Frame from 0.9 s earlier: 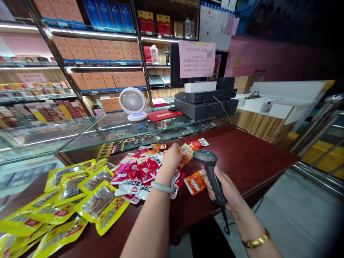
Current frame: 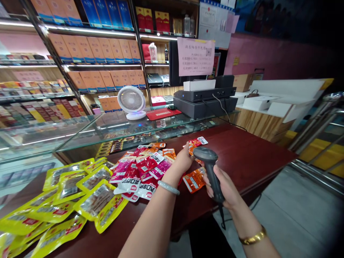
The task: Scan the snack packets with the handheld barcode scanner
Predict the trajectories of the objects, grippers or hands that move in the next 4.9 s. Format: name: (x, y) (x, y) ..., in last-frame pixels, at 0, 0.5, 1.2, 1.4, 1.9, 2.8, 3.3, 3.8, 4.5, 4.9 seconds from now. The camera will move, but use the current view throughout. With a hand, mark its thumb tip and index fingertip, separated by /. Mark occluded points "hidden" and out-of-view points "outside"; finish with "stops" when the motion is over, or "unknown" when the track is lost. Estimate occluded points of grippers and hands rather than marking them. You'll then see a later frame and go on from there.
orange snack packet: (194, 180) (192, 169) (190, 150) (190, 149) (192, 147) (192, 146) hidden hidden hidden hidden
orange snack packet: (169, 154) (169, 154) (169, 154) (169, 154) (169, 154) (176, 151) (179, 146) (195, 145) stops
left hand: (196, 158)/(193, 148) (195, 167)/(191, 160) (188, 157)/(188, 153) (189, 154)/(185, 153) (193, 150)/(189, 144) (176, 149)/(169, 145) (176, 141)/(170, 138) (185, 150)/(180, 139) (174, 161)/(172, 159) (167, 157)/(165, 155)

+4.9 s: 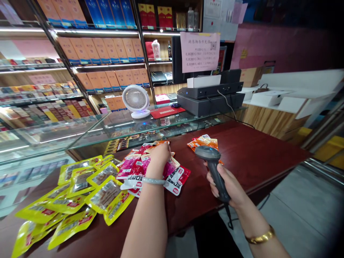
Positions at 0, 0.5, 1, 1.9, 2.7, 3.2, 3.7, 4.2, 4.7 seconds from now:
magenta snack packet: (171, 167) (170, 167) (189, 147) (191, 147) (223, 145) stops
red and white snack packet: hidden hidden (184, 171) (184, 171) (183, 171) (188, 159) (187, 154) (188, 139) (201, 136)
left hand: (171, 154)/(170, 152) (174, 161)/(171, 160) (183, 141)/(183, 144) (184, 141)/(186, 143) (186, 164)/(182, 157) (182, 140)/(181, 138) (187, 152)/(184, 148) (182, 141)/(184, 140) (191, 147)/(193, 141)

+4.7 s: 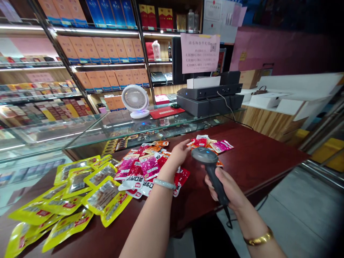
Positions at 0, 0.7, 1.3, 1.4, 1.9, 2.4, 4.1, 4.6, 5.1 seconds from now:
handheld barcode scanner: (210, 168) (210, 169) (210, 168) (210, 168) (210, 168) (210, 168) (209, 170) (209, 170) (198, 162)
red and white snack packet: hidden (180, 165) (181, 147) (181, 147) (182, 146) (190, 142) hidden hidden hidden
red and white snack packet: hidden (178, 180) (178, 180) (178, 180) (178, 180) (178, 180) (185, 152) (217, 153) (217, 153)
left hand: (190, 148)/(192, 142) (178, 151)/(176, 151) (171, 139)/(168, 140) (172, 139)/(169, 139) (173, 138)/(170, 138) (181, 142)/(180, 139) (177, 143)/(179, 146) (180, 145)/(182, 143) (171, 151)/(169, 151)
right hand: (215, 168)/(204, 167) (215, 168)/(203, 168) (214, 168)/(204, 168) (214, 168)/(204, 168) (214, 169)/(204, 168) (214, 169)/(204, 168) (213, 169)/(203, 169) (213, 170)/(203, 169) (200, 159)/(194, 165)

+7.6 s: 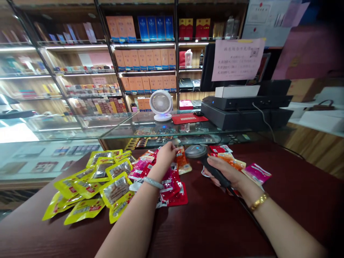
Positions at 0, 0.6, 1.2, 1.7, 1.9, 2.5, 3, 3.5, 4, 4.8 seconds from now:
orange snack packet: (182, 160) (176, 152) (191, 161) (191, 161) (191, 161) hidden hidden hidden hidden hidden
orange snack packet: hidden hidden (176, 153) (176, 154) (177, 153) (181, 150) (191, 164) (195, 169) (195, 169) hidden
red and white snack packet: hidden hidden hidden hidden hidden hidden hidden (174, 159) (177, 152) (197, 181)
left hand: (178, 150)/(175, 151) (170, 143)/(167, 147) (178, 152)/(178, 149) (173, 159)/(169, 154) (170, 150)/(169, 151) (175, 148)/(176, 150) (189, 159)/(193, 155) (179, 161)/(172, 154) (176, 146)/(176, 146) unknown
right hand: (207, 158)/(205, 166) (204, 161)/(203, 167) (206, 159)/(207, 166) (205, 160)/(206, 167) (205, 160)/(205, 166) (202, 165)/(200, 170) (205, 162)/(204, 169) stops

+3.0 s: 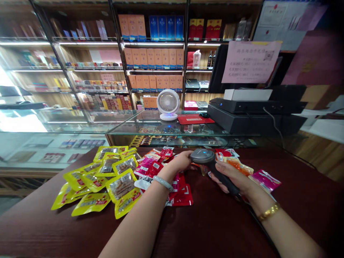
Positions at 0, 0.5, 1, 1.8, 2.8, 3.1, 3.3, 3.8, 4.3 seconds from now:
red and white snack packet: hidden (180, 158) (184, 152) (203, 184) stops
red and white snack packet: hidden hidden hidden hidden (179, 155) (183, 158) (182, 158) (186, 150) (188, 152)
left hand: (195, 160)/(199, 156) (184, 161)/(178, 154) (182, 146)/(182, 146) unknown

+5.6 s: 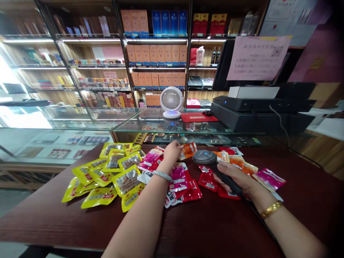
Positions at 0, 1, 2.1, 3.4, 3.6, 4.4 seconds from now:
orange snack packet: (188, 150) (219, 184) stops
magenta snack packet: (180, 177) (180, 177) (176, 177) (207, 152) (229, 162) (229, 162)
red and white snack packet: hidden hidden hidden (181, 179) (181, 179) (184, 163)
left hand: (182, 147)/(180, 148) (191, 155)/(190, 156) (179, 170)/(177, 166) (197, 152)/(198, 148) (195, 159)/(196, 152) (180, 150)/(179, 152)
right hand: (216, 165)/(209, 166) (216, 166)/(216, 172) (216, 166)/(215, 170) stops

